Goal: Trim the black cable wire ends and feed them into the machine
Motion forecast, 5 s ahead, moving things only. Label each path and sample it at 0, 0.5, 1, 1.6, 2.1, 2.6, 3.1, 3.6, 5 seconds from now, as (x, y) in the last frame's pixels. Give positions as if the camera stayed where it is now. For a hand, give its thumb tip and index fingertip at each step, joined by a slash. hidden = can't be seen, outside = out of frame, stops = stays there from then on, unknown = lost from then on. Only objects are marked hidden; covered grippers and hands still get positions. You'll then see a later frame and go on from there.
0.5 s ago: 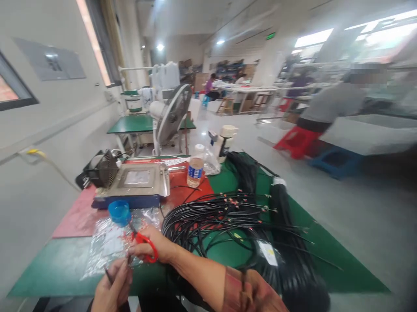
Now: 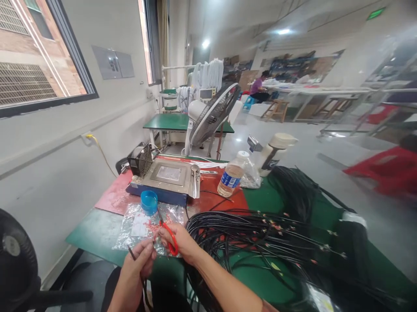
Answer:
red-handled scissors: (168, 236) (169, 237) (166, 238) (164, 249) (164, 246) (172, 234) (169, 239) (170, 241) (169, 243)
black cable: (153, 245) (156, 250) (147, 243) (144, 238) (145, 237) (159, 244) (158, 245) (158, 246) (159, 250)
black cable: (132, 255) (137, 252) (127, 250) (126, 246) (128, 242) (142, 248) (141, 250) (141, 252) (141, 254)
left hand: (152, 242)/(155, 248) (156, 245)/(157, 260) (147, 238)/(150, 239) (145, 234)/(145, 234) (147, 232)/(147, 234) (160, 244)/(161, 241) (157, 243)/(162, 244) (157, 244)/(163, 250) (159, 248)/(163, 257)
right hand: (160, 229)/(157, 240) (156, 244)/(159, 244) (153, 242)/(157, 241) (151, 252)/(169, 253) (155, 252)/(171, 253) (159, 230)/(166, 244) (158, 236)/(164, 250) (160, 235)/(163, 252) (158, 240)/(163, 257)

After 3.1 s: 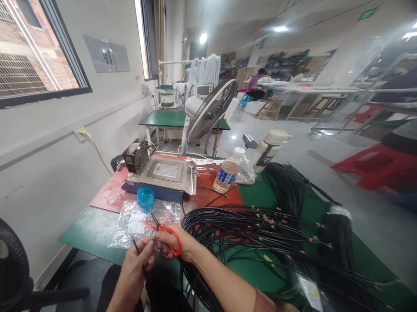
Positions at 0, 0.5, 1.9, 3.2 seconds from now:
left hand: (153, 240)/(158, 241) (154, 241)/(159, 247) (155, 245)/(159, 254) (150, 244)/(154, 247)

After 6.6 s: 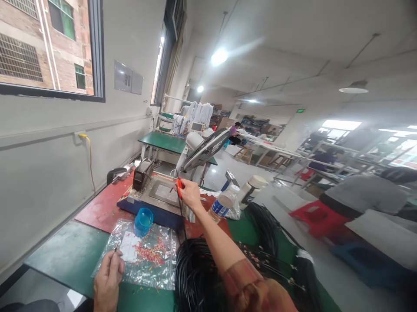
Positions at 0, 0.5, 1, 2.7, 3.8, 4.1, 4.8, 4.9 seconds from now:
red-handled scissors: (179, 185) (178, 187) (178, 187) (181, 188) (160, 229) (160, 266) (156, 287) (155, 294)
black cable: (180, 202) (179, 204) (179, 204) (180, 205) (155, 237) (150, 255) (131, 280) (129, 281)
black cable: (116, 250) (116, 249) (117, 249) hidden hidden (119, 270) (106, 295) (103, 298)
right hand: (176, 186)/(177, 189) (177, 188)/(178, 191) (177, 188)/(177, 191) (178, 189)/(179, 192) (155, 222)/(161, 234) (157, 266)/(152, 263) (144, 288)/(149, 291) (143, 293)/(150, 299)

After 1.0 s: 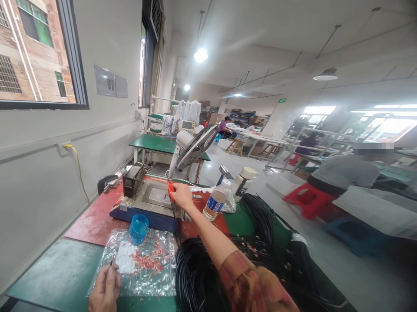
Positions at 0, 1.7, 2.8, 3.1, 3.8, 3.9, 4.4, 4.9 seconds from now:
red-handled scissors: (171, 189) (173, 190) (154, 236) (156, 277) (154, 299) (153, 307) (155, 309) (154, 311)
black cable: (173, 207) (174, 208) (150, 245) (144, 266) (126, 296) (124, 298) (127, 299) (126, 301)
black cable: (111, 263) hidden hidden (113, 287) outside outside outside outside
right hand: (170, 190)/(170, 194) (170, 191)/(172, 195) (149, 230)/(156, 241) (152, 277)/(147, 274) (140, 303)/(147, 304) (139, 309)/outside outside outside

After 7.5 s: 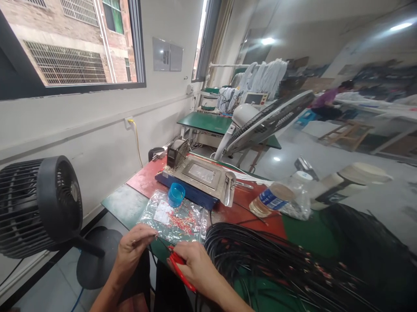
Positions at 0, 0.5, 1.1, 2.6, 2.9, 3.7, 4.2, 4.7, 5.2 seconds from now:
red-handled scissors: (176, 263) (173, 260) (174, 257) (189, 236) (190, 235) (191, 237) (192, 239) (191, 237) (196, 237)
black cable: (155, 236) (152, 238) (156, 238) (173, 239) (174, 239) (173, 237) (175, 238) (176, 243) (169, 243)
black cable: hidden hidden (137, 240) (150, 242) (151, 243) (151, 242) (152, 243) (155, 242) (152, 241)
left hand: (152, 237)/(157, 237) (152, 238)/(156, 238) (156, 237)/(158, 240) (172, 241)/(171, 237) (173, 242)/(173, 239) (172, 240)/(171, 237) (174, 242)/(174, 238) (178, 242)/(176, 244) (173, 240)/(171, 251)
right hand: (170, 258)/(186, 266) (174, 257)/(183, 266) (173, 253)/(178, 259) (176, 237)/(176, 241) (177, 236)/(177, 241) (177, 237)/(179, 241) (177, 238)/(177, 240) (179, 240)/(179, 242) (185, 238)/(187, 244)

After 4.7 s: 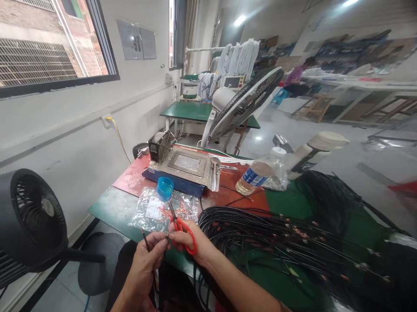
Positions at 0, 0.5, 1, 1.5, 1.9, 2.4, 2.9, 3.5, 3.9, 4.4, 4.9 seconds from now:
red-handled scissors: (181, 231) (186, 229) (179, 232) (182, 228) (186, 259) (243, 268) (370, 240) (177, 250) (179, 245) (180, 269) (181, 264)
black cable: (167, 239) (160, 241) (163, 240) (166, 232) (173, 240) (222, 256) hidden hidden hidden hidden hidden
black cable: (146, 243) (142, 243) (146, 243) (143, 236) (151, 237) (156, 234) (154, 235) (158, 246) (160, 243) (161, 239) (164, 235)
left hand: (168, 238)/(168, 240) (164, 238)/(164, 248) (164, 238)/(166, 242) (165, 233)/(163, 227) (174, 237)/(174, 233) (166, 233)/(171, 231) (152, 233)/(151, 238) (162, 248)/(166, 256) (158, 243)/(163, 248) (159, 238)/(162, 239) (162, 238)/(164, 238)
right hand: (169, 236)/(171, 237) (174, 233)/(178, 238) (167, 235)/(169, 241) (167, 229)/(168, 234) (174, 255)/(176, 259) (220, 251)/(223, 260) (366, 231)/(375, 247) (158, 253)/(160, 252) (165, 247)/(170, 249) (167, 263)/(180, 272) (168, 258)/(187, 270)

